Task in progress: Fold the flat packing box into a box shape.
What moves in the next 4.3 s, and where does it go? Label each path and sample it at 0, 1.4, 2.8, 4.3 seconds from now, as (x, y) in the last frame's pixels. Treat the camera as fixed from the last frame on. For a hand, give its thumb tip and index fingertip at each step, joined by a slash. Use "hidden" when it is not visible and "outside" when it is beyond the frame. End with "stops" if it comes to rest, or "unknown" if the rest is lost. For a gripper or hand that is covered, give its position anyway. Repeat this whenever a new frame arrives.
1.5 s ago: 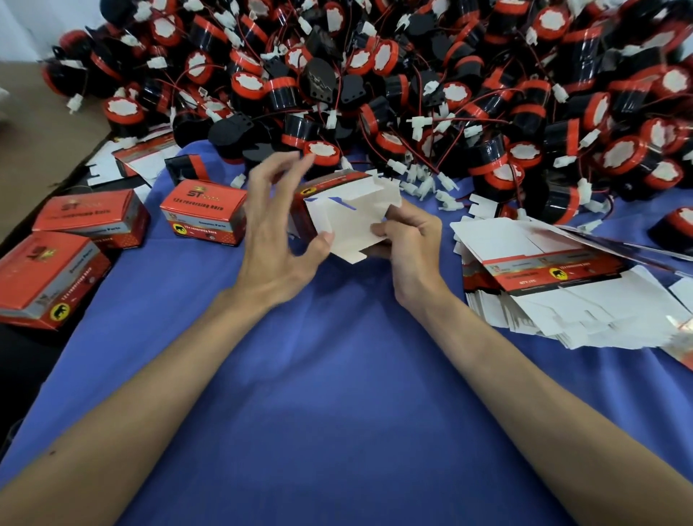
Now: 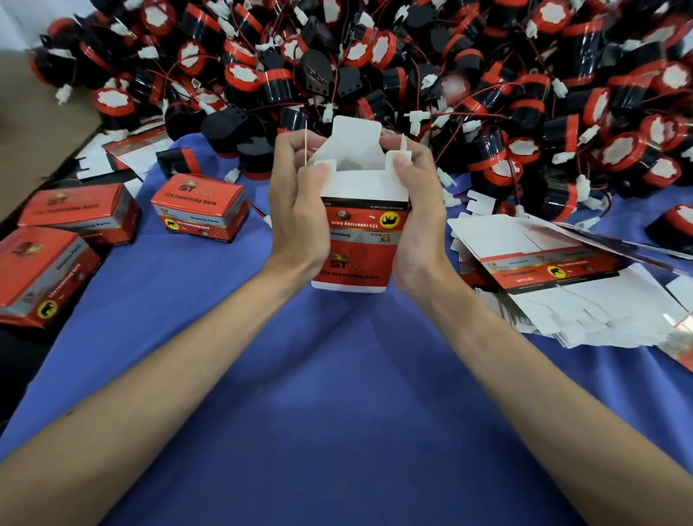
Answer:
red and white packing box: (355, 217) (336, 195) (335, 213) (338, 206)
left hand: (324, 166)/(327, 153) (317, 160)/(309, 130) (318, 188)/(319, 152) (302, 174)/(309, 161)
right hand: (391, 158)/(378, 146) (346, 192)/(314, 168) (330, 198)/(328, 179) (310, 232)/(323, 209)

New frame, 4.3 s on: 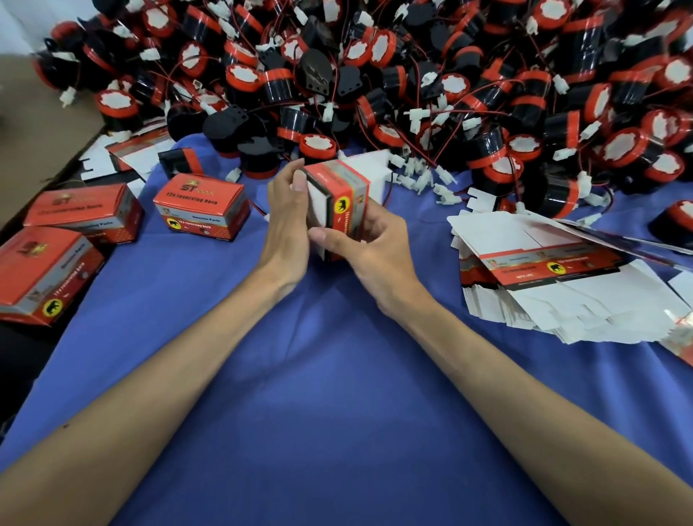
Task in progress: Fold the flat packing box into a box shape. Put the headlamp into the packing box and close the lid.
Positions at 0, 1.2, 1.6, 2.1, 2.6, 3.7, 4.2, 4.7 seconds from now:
red and white packing box: (338, 204) (315, 213) (321, 214) (335, 219) (339, 220) (317, 181) (329, 217) (339, 224)
red and black headlamp: hidden hidden (369, 121) (401, 123) (359, 127) (345, 195) (331, 181) (292, 181)
left hand: (301, 172)/(308, 160) (295, 204)/(278, 175) (286, 204)/(276, 175) (334, 204)/(301, 155) (308, 210)/(310, 182) (315, 213)/(311, 170) (350, 189)/(314, 160) (307, 187)/(277, 165)
right hand: (310, 230)/(322, 207) (312, 161)/(314, 150) (355, 112)/(364, 110) (425, 86)/(384, 109) (319, 119)/(346, 73) (320, 188)/(343, 171) (299, 190)/(325, 143) (284, 193)/(309, 151)

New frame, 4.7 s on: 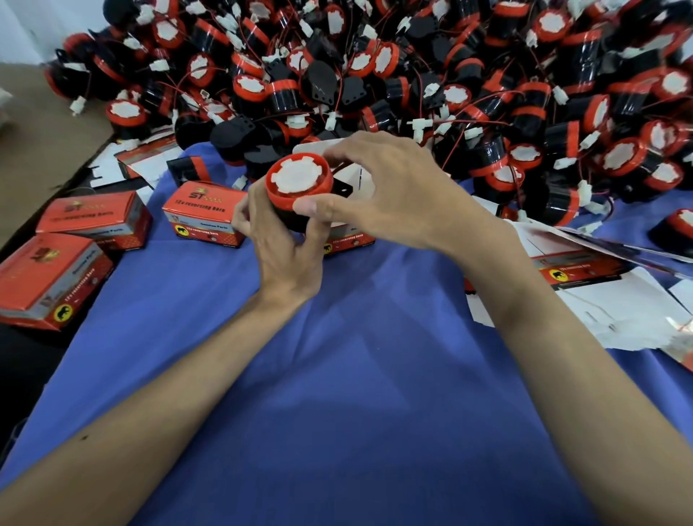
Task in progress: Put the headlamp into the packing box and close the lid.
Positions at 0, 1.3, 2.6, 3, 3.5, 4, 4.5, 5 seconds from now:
red and white packing box: (346, 230) (346, 230) (346, 230) (346, 230) (343, 229) (339, 224) (341, 221) (335, 215)
red and black headlamp: (300, 190) (315, 181) (325, 188) (330, 186) (327, 184) (325, 195) (336, 203) (333, 209)
left hand: (314, 195)/(285, 173) (334, 203)/(263, 152) (357, 210)/(293, 169) (361, 206)/(301, 168) (343, 213)/(302, 192) (351, 222)/(308, 195) (362, 223)/(311, 201) (358, 229)/(312, 209)
right hand: (293, 201)/(316, 160) (294, 173)/(323, 198) (304, 173)/(344, 204) (307, 197)/(350, 197) (327, 177)/(337, 144) (317, 207)/(339, 184) (357, 204)/(338, 192) (343, 202)/(349, 191)

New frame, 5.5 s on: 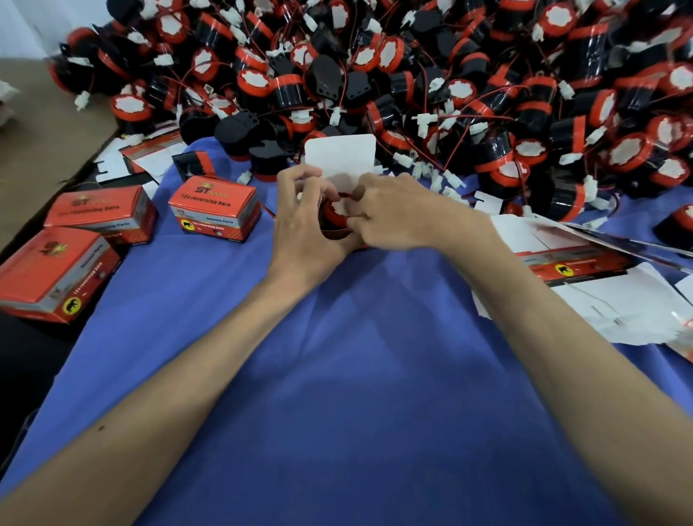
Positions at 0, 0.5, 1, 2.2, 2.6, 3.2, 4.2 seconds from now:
red and white packing box: (342, 206) (353, 219) (351, 217) (345, 215) (348, 216) (348, 223) (343, 224)
left hand: (358, 226)/(329, 201) (368, 226)/(330, 203) (366, 224)/(327, 203) (332, 205)/(321, 185) (337, 207)/(302, 159) (322, 171)/(326, 182) (330, 197)/(333, 181)
right hand: (349, 213)/(343, 212) (380, 205)/(369, 205) (388, 198)/(370, 195) (358, 185)/(381, 147) (364, 170)/(376, 138) (361, 173)/(353, 178) (362, 194)/(346, 187)

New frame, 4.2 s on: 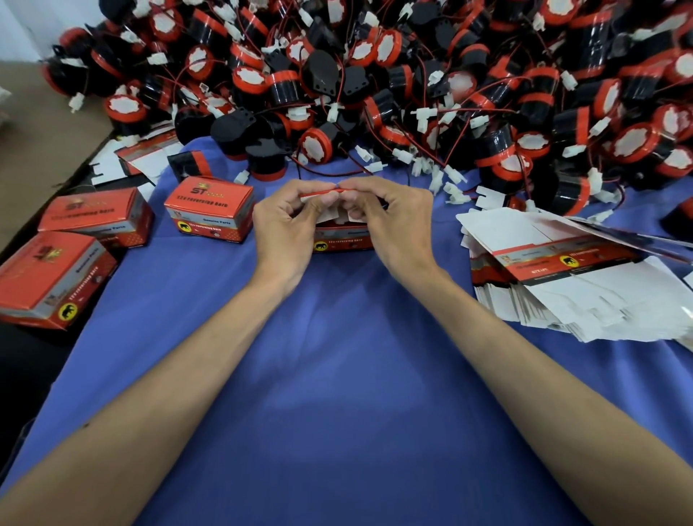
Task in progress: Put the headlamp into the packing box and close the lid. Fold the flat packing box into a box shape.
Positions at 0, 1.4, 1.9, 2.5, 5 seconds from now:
red and white packing box: (342, 222) (345, 217) (347, 216) (344, 219) (226, 232)
left hand: (329, 194)/(332, 179) (339, 219)/(339, 190) (336, 217)/(334, 194) (325, 220)/(339, 207) (454, 213)/(463, 229)
right hand: (362, 191)/(345, 184) (352, 215)/(352, 187) (368, 216)/(352, 197) (382, 232)/(359, 193) (420, 238)/(408, 246)

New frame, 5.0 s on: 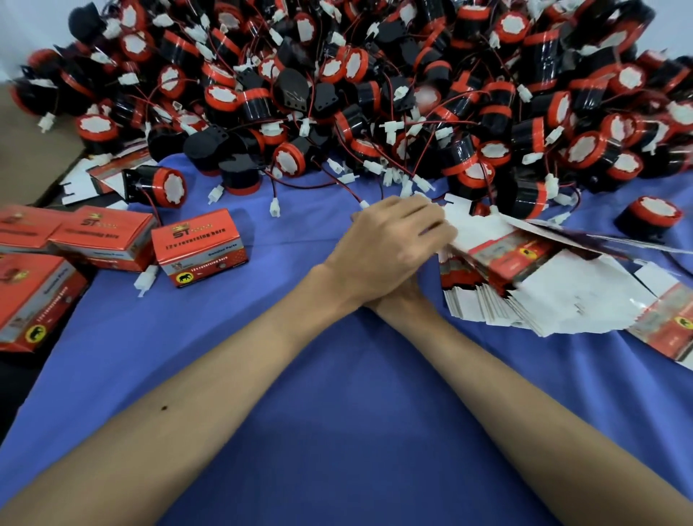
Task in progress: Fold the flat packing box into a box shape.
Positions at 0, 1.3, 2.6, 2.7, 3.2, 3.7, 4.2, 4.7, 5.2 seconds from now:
red and white packing box: (493, 241) (327, 168) (327, 218) (330, 217) (327, 219) (328, 207) (334, 206) (345, 206) (337, 231)
left hand: (417, 221)/(427, 235) (317, 196)/(328, 192) (293, 232)/(310, 180) (295, 234)/(313, 184) (318, 205)/(306, 177) (326, 213)/(303, 174) (319, 198)/(315, 188) (353, 225)/(304, 166) (322, 220)/(331, 193)
right hand: (390, 246)/(380, 254) (318, 190)/(363, 116) (362, 237)/(358, 163) (364, 239)/(359, 165) (355, 237)/(355, 173) (363, 202)/(359, 177) (350, 208)/(366, 180) (373, 195)/(382, 164) (361, 227)/(391, 175)

